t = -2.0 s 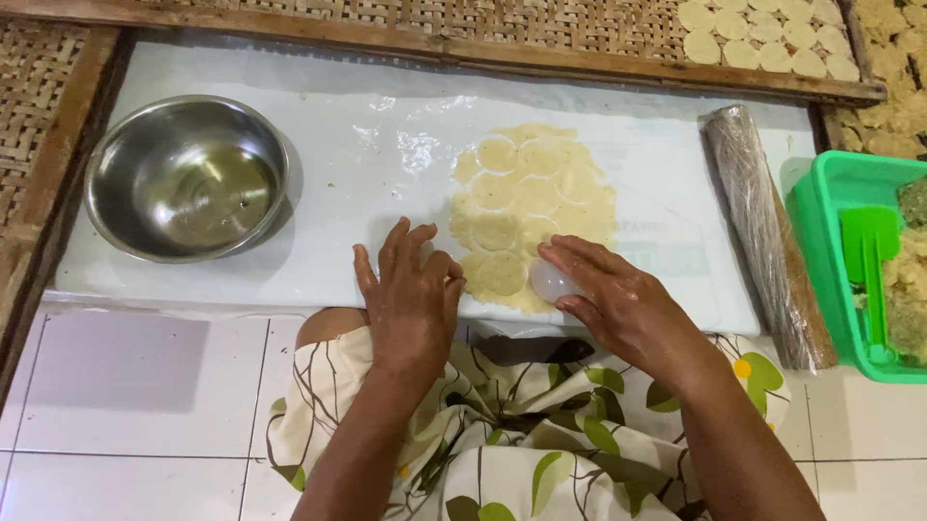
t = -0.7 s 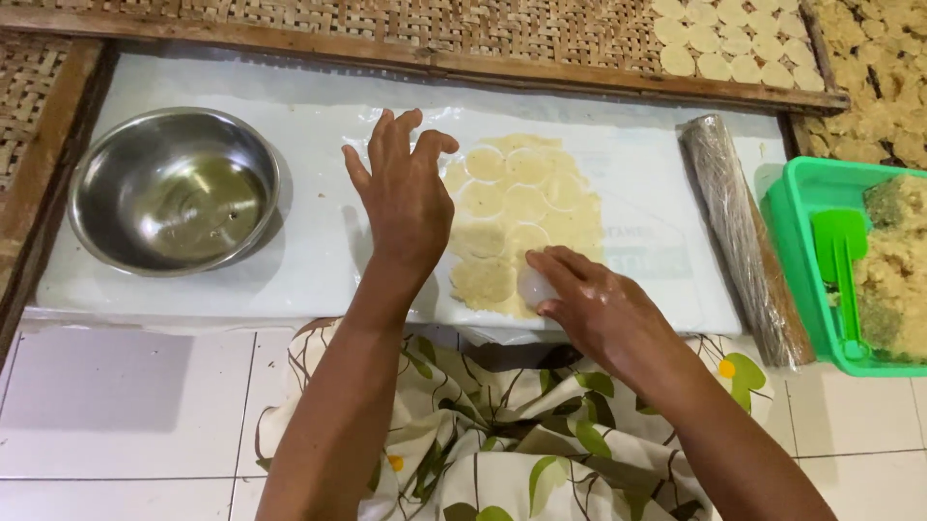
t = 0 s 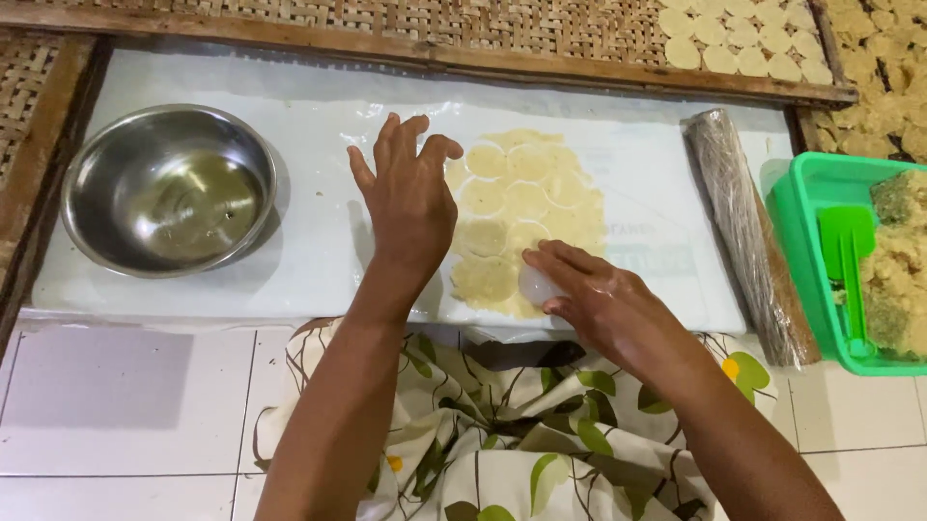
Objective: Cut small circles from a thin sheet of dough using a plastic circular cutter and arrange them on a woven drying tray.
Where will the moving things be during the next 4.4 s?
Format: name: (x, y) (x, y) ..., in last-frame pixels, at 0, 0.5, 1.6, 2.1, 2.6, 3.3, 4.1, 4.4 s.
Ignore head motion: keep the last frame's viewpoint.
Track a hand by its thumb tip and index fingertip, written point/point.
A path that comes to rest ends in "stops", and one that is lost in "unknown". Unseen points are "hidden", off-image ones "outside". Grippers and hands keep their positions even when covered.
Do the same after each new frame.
translucent plastic circular cutter: (539, 284) (539, 283) (540, 288) (546, 289) (583, 269) (536, 284) (570, 264) (693, 222)
right hand: (543, 309)/(523, 253) (559, 303)/(521, 262) (540, 310)/(523, 259) (541, 310)/(531, 258) (584, 296)/(568, 240) (541, 308)/(516, 257) (579, 285)/(562, 237) (696, 248)/(700, 192)

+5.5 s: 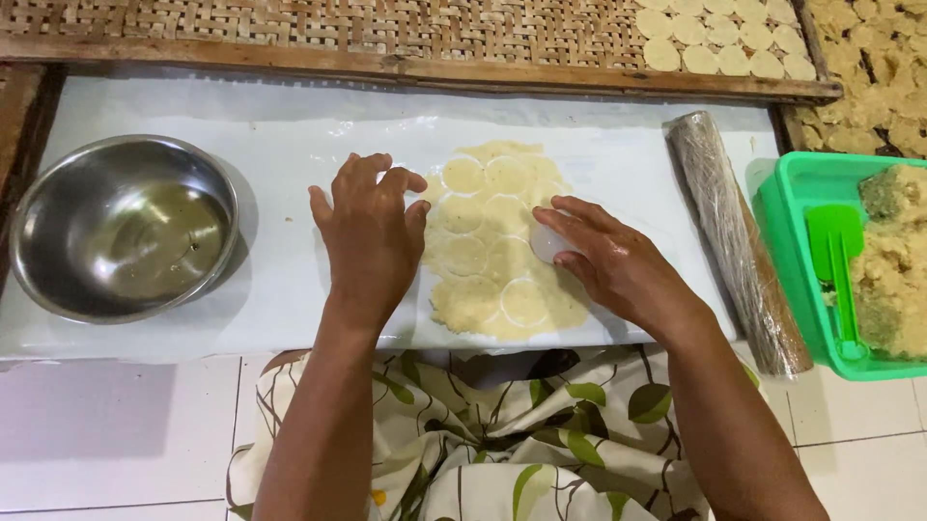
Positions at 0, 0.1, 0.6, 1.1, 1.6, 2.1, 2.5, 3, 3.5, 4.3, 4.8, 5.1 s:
translucent plastic circular cutter: (552, 242) (550, 240) (550, 237) (551, 236) (553, 238) (621, 213) (658, 252) (572, 276) (648, 251) hidden hidden hidden
left hand: (419, 211)/(415, 189) (419, 213)/(414, 188) (418, 215)/(415, 190) (420, 214)/(417, 187) (401, 209)/(414, 191) (395, 207)/(415, 186) (393, 211)/(417, 189) (390, 210)/(410, 187) (384, 209)/(409, 187) (372, 203)/(390, 168) stops
right hand: (557, 263)/(537, 212) (556, 260)/(536, 209) (557, 255)/(535, 210) (558, 258)/(538, 208) (559, 262)/(536, 216) (622, 239)/(614, 188) (665, 271)/(667, 214) (580, 301)/(562, 249) (651, 268)/(649, 217) (573, 169)/(506, 148) (506, 177)/(473, 150) (508, 162)/(497, 145)

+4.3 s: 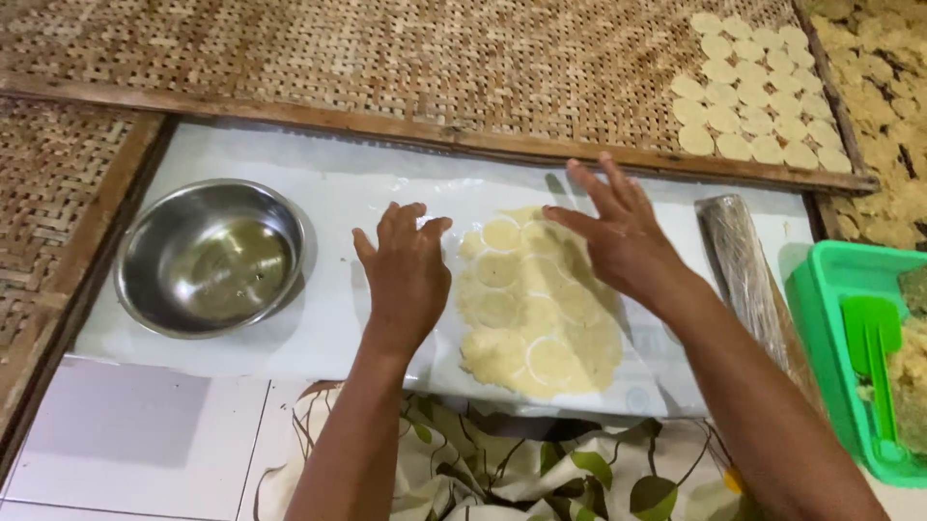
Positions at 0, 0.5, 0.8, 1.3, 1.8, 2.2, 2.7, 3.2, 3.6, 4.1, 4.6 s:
clump of yellow dough scraps: hidden hidden hidden (587, 228) (568, 229) (609, 227) (643, 275) (615, 267) (612, 262) (626, 291) (616, 287)
right hand: (606, 231)/(545, 210) (543, 235)/(515, 210) (546, 221)/(537, 206) (625, 229)/(621, 227) (575, 243)/(561, 218) (619, 231)/(620, 222) (662, 266)/(645, 261) (632, 258)/(631, 253) (636, 269)/(599, 253) (630, 275)/(622, 264) (617, 273)/(610, 267)

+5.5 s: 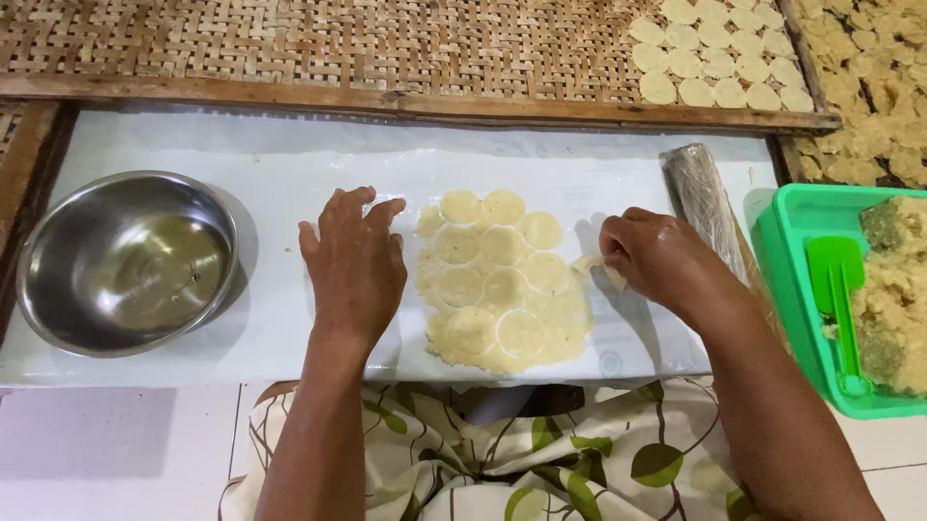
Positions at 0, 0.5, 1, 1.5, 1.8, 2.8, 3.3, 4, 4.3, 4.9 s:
clump of yellow dough scraps: (608, 271) hidden hidden hidden hidden (601, 263) (600, 258) (594, 258) (597, 267) (597, 267)
right hand: (612, 261)/(617, 253) (609, 254)/(578, 234) (593, 255)/(603, 238) (611, 273)/(601, 268) (601, 286)/(608, 275) (598, 304)/(600, 290) (621, 274)/(607, 259) (612, 280)/(597, 263) (565, 314)/(542, 291) (552, 311)/(533, 289)

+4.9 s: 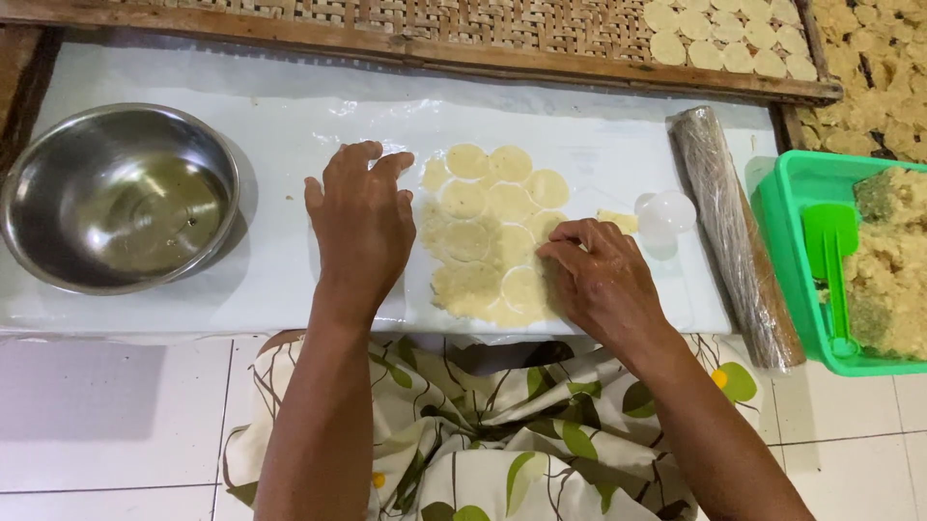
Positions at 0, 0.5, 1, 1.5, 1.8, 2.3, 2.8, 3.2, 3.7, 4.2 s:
clump of yellow dough scraps: (617, 221) (617, 221) (617, 221) (617, 221) (617, 221) (617, 221) (617, 221) (617, 252) (625, 238) (617, 246)
left hand: (400, 200)/(403, 160) (398, 198)/(401, 161) (399, 199)/(402, 160) (398, 201)/(401, 162) (396, 199)/(401, 161) (392, 198)/(399, 160) (385, 192)/(396, 160) (376, 191)/(391, 154) (360, 190)/(387, 156) (405, 185)/(429, 149)
right hand: (560, 273)/(542, 250) (550, 274)/(551, 263) (580, 272)/(576, 247) (639, 313)/(620, 295) (625, 290)/(604, 277) (576, 294)/(562, 260) (600, 321)/(597, 301) (647, 282)/(649, 265) (645, 235)/(654, 216) (666, 230)/(658, 205)

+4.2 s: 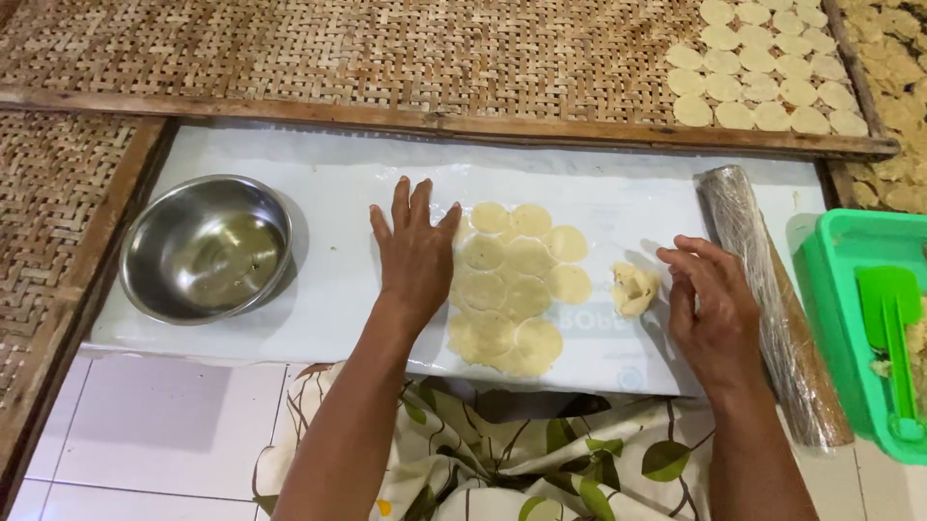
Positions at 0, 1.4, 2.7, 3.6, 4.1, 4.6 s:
small strip of dough trimmings: hidden (442, 268) (445, 351) (494, 368) (528, 377) (511, 371)
left hand: (433, 240)/(455, 209) (433, 270)/(436, 264) (445, 364)/(439, 334) (483, 396)/(492, 367) (516, 417)/(534, 392) (514, 395)/(525, 372)
right hand: (680, 276)/(666, 251) (670, 277)/(663, 254) (667, 286)/(662, 262) (669, 285)/(665, 262) (663, 288)/(663, 263) (633, 298)/(631, 273)

